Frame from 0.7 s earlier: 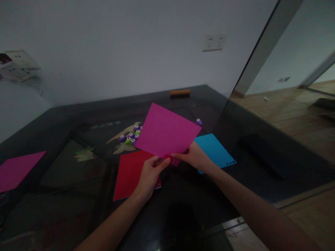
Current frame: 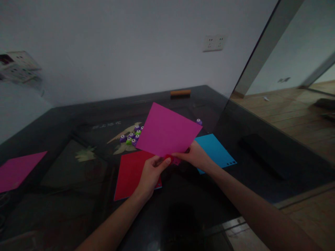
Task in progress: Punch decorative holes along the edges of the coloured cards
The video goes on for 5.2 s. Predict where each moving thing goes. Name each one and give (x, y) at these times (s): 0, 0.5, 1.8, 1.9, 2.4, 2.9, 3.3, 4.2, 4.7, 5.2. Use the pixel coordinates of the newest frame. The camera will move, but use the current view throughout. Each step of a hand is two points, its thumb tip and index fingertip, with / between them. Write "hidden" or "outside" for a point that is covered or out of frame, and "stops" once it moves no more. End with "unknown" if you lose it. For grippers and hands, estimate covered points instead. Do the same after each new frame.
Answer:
pink square card: (169, 131) (169, 132) (169, 130) (170, 130) (170, 130) (169, 132) (170, 133) (184, 191) stops
red craft punch: (169, 158) (170, 158) (170, 158) (170, 158) (170, 157) (170, 158) (169, 159) (167, 172) stops
left hand: (172, 158)/(172, 158) (172, 159)/(173, 155) (172, 159)/(172, 157) (173, 159)/(172, 156) (173, 159)/(172, 156) (173, 162)/(170, 155) (172, 164)/(166, 154) (167, 179)/(166, 174) (164, 178)/(169, 174) (165, 180)/(167, 175)
right hand: (172, 154)/(172, 145) (172, 154)/(172, 145) (172, 153)/(173, 142) (173, 153)/(173, 143) (173, 151)/(175, 145) (173, 153)/(174, 143) (175, 154)/(174, 146) (182, 176)/(173, 176) stops

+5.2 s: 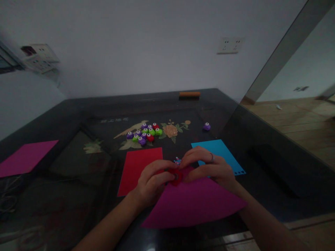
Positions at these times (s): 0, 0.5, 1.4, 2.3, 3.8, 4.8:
pink square card: (193, 201) (192, 202) (193, 199) (182, 197) (178, 196) (183, 179)
red craft punch: (176, 176) (176, 177) (176, 175) (176, 172) (174, 167) (174, 162)
left hand: (173, 184)/(176, 179) (172, 183)/(177, 179) (175, 185)/(173, 180) (170, 185)/(174, 172) (165, 177)/(175, 164) (169, 167)/(171, 161)
right hand: (192, 182)/(184, 183) (193, 183)/(185, 183) (194, 180)/(186, 181) (189, 180)/(186, 180) (188, 177)/(184, 178) (187, 154)/(183, 155)

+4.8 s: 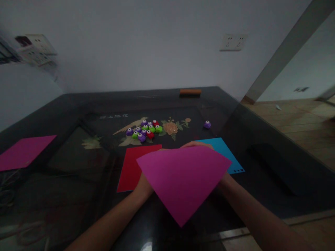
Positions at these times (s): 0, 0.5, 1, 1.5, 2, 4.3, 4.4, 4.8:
pink square card: (184, 176) (184, 133) (185, 136) (187, 131) (196, 125) (234, 112) (231, 113) (212, 118)
left hand: (169, 164)/(172, 158) (178, 155)/(177, 156) (180, 158)/(178, 155) (180, 158)/(177, 154) (177, 154)/(177, 148) (205, 122)/(203, 118) (202, 121)/(200, 116) (185, 147)/(184, 147)
right hand: (187, 151)/(184, 152) (181, 146)/(181, 150) (183, 148)/(186, 152) (186, 146)/(187, 151) (194, 140)/(194, 140) (230, 120)/(224, 120) (229, 120)/(222, 120) (210, 130)/(207, 127)

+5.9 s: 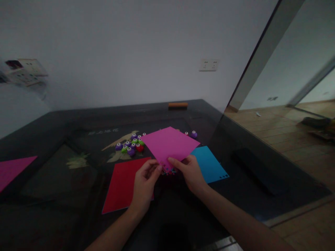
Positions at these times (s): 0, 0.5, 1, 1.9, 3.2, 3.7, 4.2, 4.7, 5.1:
pink square card: (170, 145) (145, 152) (159, 159) (158, 159) (157, 157) (156, 159) (152, 152) stops
left hand: (163, 166)/(162, 165) (151, 159)/(150, 158) (160, 167)/(161, 168) (160, 166)/(162, 165) (160, 168)/(161, 169) (160, 166)/(160, 167) (148, 155)/(147, 155) stops
right hand: (169, 160)/(169, 159) (175, 155)/(180, 171) (168, 167)/(162, 165) (167, 163)/(163, 162) (164, 166)/(164, 171) (168, 158)/(166, 158) (171, 170)/(172, 174) (171, 168)/(170, 172) (165, 166)/(167, 168)

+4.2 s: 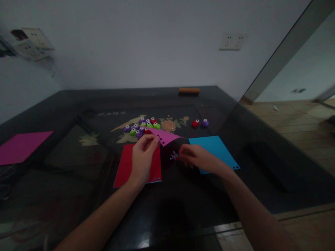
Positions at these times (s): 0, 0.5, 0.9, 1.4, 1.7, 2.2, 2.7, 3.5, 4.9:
pink square card: (163, 136) (162, 136) (163, 137) (177, 134) (185, 125) (182, 126) (182, 126) (181, 128) (188, 137)
left hand: (159, 139)/(157, 139) (161, 139)/(159, 139) (160, 139)/(159, 140) (174, 152)/(172, 154) (181, 158)/(181, 155) (181, 155)/(179, 158) (174, 151)/(179, 157) (175, 153)/(174, 154) (171, 141)/(165, 131)
right hand: (181, 156)/(181, 159) (180, 154)/(179, 157) (175, 151)/(177, 153) (190, 131)/(184, 131) (199, 128)/(194, 125) (195, 132)/(191, 129) (195, 133)/(190, 130) (189, 137)/(186, 132) (205, 131)/(204, 128)

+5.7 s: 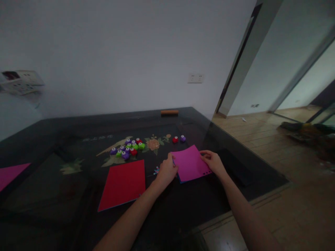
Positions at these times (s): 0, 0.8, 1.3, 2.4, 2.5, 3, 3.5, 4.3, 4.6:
left hand: (176, 166)/(176, 159) (187, 185)/(188, 172) (183, 182)/(186, 170) (184, 182)/(186, 171) (184, 182)/(187, 171) (184, 182)/(187, 171) (184, 182)/(187, 172) stops

